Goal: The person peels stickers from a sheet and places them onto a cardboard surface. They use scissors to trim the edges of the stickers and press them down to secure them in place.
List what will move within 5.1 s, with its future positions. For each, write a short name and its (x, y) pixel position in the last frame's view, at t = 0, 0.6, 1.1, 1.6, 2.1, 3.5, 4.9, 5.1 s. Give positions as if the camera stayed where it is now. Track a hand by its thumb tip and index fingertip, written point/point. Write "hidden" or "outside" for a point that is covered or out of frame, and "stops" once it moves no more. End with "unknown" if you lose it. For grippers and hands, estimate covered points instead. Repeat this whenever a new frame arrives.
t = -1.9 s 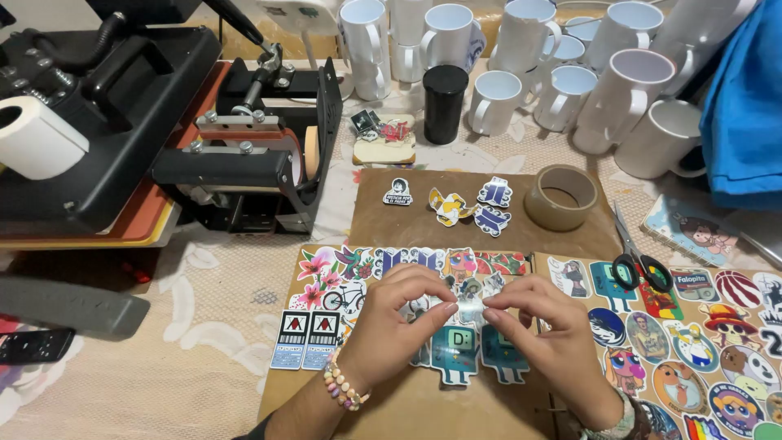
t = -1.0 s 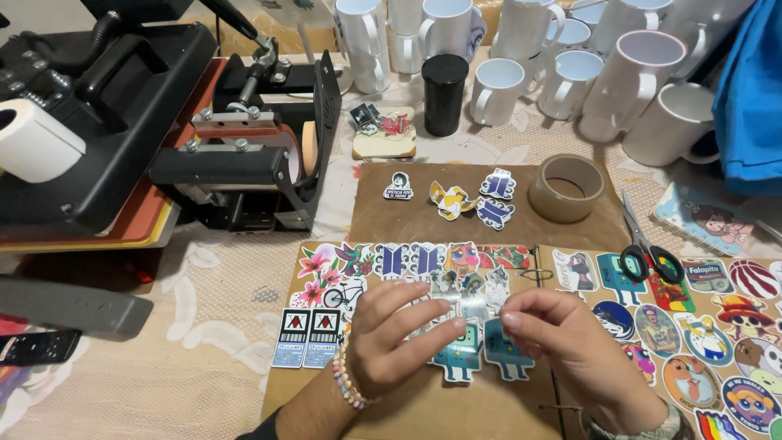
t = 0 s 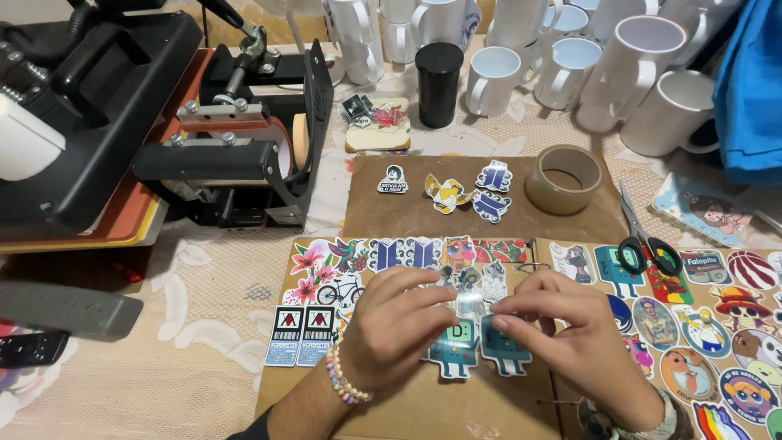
left hand: (448, 322)/(451, 315) (458, 318)/(461, 296) (450, 316)/(459, 306) (450, 321)/(452, 307) (451, 313)/(453, 309) (463, 316)/(457, 306) (467, 317)/(463, 302) (459, 310)/(454, 305)
right hand: (496, 323)/(491, 311) (497, 324)/(487, 312) (495, 331)/(490, 319) (490, 317)/(490, 312) (494, 319)/(495, 313) (494, 312)/(472, 313) (483, 321)/(478, 313) (497, 340)/(518, 235)

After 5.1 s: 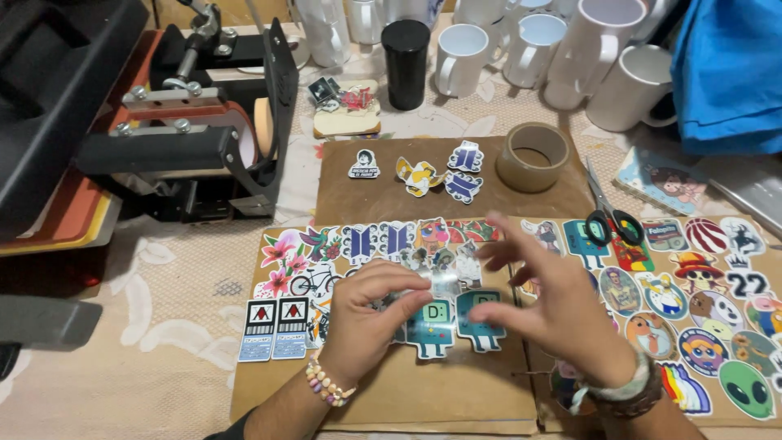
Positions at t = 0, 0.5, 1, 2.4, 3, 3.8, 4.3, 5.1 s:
black-handled scissors: (606, 214) (601, 208) (597, 215) (448, 294) (598, 201) (616, 227) stops
Homer Simpson sticker: (417, 177) (417, 177) (417, 177) (417, 177) (417, 177) (409, 173) (392, 170) (434, 406)
piece of clear tape: (437, 291) (435, 283) (429, 277) (403, 260) hidden hidden hidden hidden
left hand: (433, 295)/(429, 289) (426, 289)/(423, 275) (419, 282)/(419, 277) (409, 273)/(384, 245) (276, 239)/(197, 204) (293, 243)/(250, 199) (297, 251)/(254, 203) (390, 419)/(409, 402)
right hand: (471, 322)/(489, 215) (602, 223)/(616, 197) (565, 233)/(582, 188) (444, 318)/(467, 305) (583, 242)/(607, 214) (413, 188)/(397, 157) (405, 162)/(401, 153) outside/(465, 422)

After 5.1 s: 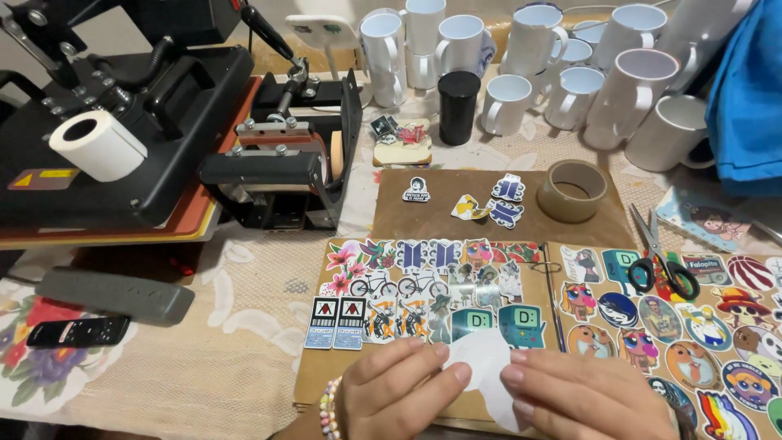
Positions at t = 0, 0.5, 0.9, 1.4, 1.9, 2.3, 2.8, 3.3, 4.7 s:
Homer Simpson sticker: (485, 370) (490, 374) (486, 371) (399, 366) (308, 376) (309, 377) (311, 374) (316, 379) (319, 380)
left hand: (446, 386)/(462, 373) (481, 381)/(487, 371) (458, 377)/(471, 364) (308, 412)/(238, 371) (327, 430)/(267, 409) (325, 427)/(268, 413) outside/(317, 390) outside/(314, 397) (514, 322)/(506, 308)
right hand: (522, 423)/(507, 402) (528, 427)/(508, 388) (510, 421)/(504, 384) (420, 350)/(420, 330) (324, 359)/(324, 331) (326, 362)/(326, 336) (326, 362)/(325, 335) (332, 350)/(327, 316) (649, 277)/(667, 280)

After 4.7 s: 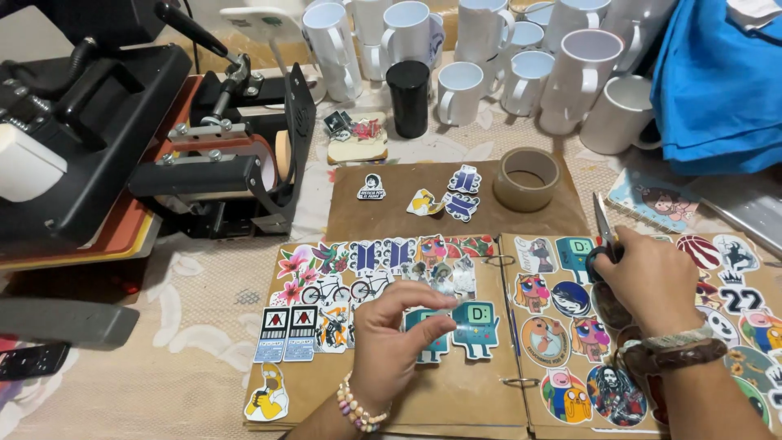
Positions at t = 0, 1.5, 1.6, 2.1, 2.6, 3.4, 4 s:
black-handled scissors: (606, 237) (492, 344) (493, 344) (475, 315) (485, 306) (610, 248) (610, 248)
left hand: (456, 320)/(448, 306) (452, 323)/(444, 299) (450, 317)/(437, 301) (437, 294)/(403, 262) (428, 295)/(390, 259) (393, 295)/(362, 256) (403, 300)/(355, 265)
right hand: (604, 259)/(622, 261) (468, 381)/(492, 372) (469, 374)/(490, 366) (508, 317)/(497, 306) (528, 312)/(501, 291) (430, 203)/(454, 224) (432, 201)/(444, 195)

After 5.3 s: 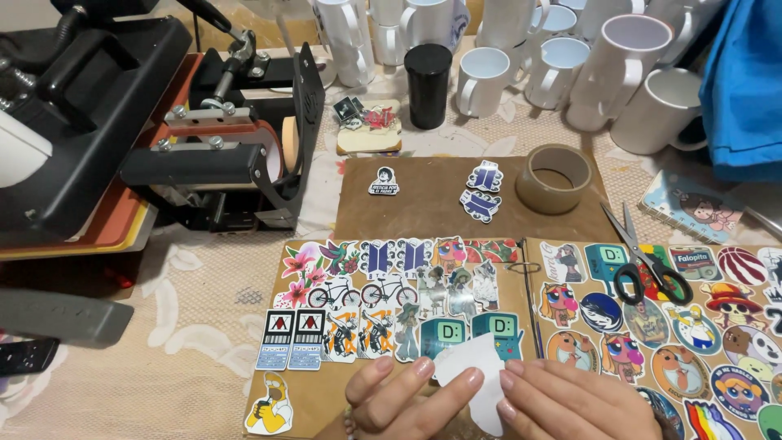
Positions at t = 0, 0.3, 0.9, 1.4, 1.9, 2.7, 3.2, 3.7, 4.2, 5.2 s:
Homer Simpson sticker: (474, 379) (477, 379) (478, 360) (351, 416) (285, 431) (284, 427) (288, 423) (299, 415) (303, 406) hidden
left hand: (473, 413)/(475, 375) (462, 421)/(474, 389) (469, 368)/(368, 314) outside outside outside outside/(270, 439) (295, 420)/(263, 382) (298, 420)/(270, 370) outside/(358, 420)
right hand: (505, 412)/(497, 398) (503, 403)/(504, 381) (519, 349)/(518, 341) (379, 373)/(387, 382) (315, 392)/(328, 400) (316, 393)/(330, 395) (312, 380)/(333, 351) (321, 397)/(324, 390) (338, 427)/(325, 396) (504, 439)/(494, 408)

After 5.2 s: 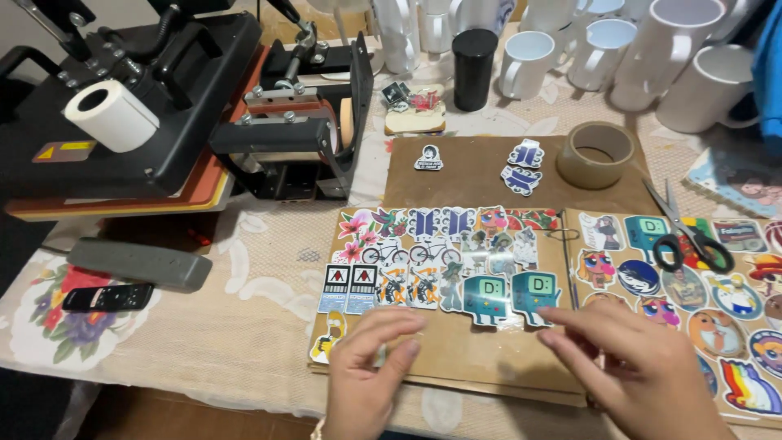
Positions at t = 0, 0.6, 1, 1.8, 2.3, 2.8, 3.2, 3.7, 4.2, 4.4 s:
black-handled scissors: (681, 235) (681, 235) (681, 235) (669, 228) (705, 202) (565, 369) (561, 368) (564, 358) (550, 344) (590, 324)
left hand: (415, 340)/(421, 324) (513, 352)/(527, 348) (510, 351)/(504, 310) (501, 329)/(514, 322) (505, 328)/(517, 320) (530, 324)/(543, 317) (530, 323)/(541, 320) (511, 319)/(529, 301) (537, 306)/(536, 292) (519, 312)/(510, 290)
right hand: (546, 346)/(537, 321) (549, 358)/(540, 342) (555, 354)/(549, 345) (675, 240)/(686, 227) (684, 237)/(704, 233) (566, 393)/(552, 396) (567, 399)/(543, 387) (533, 397)/(545, 353) (550, 348)/(567, 325) (595, 327)/(612, 295)

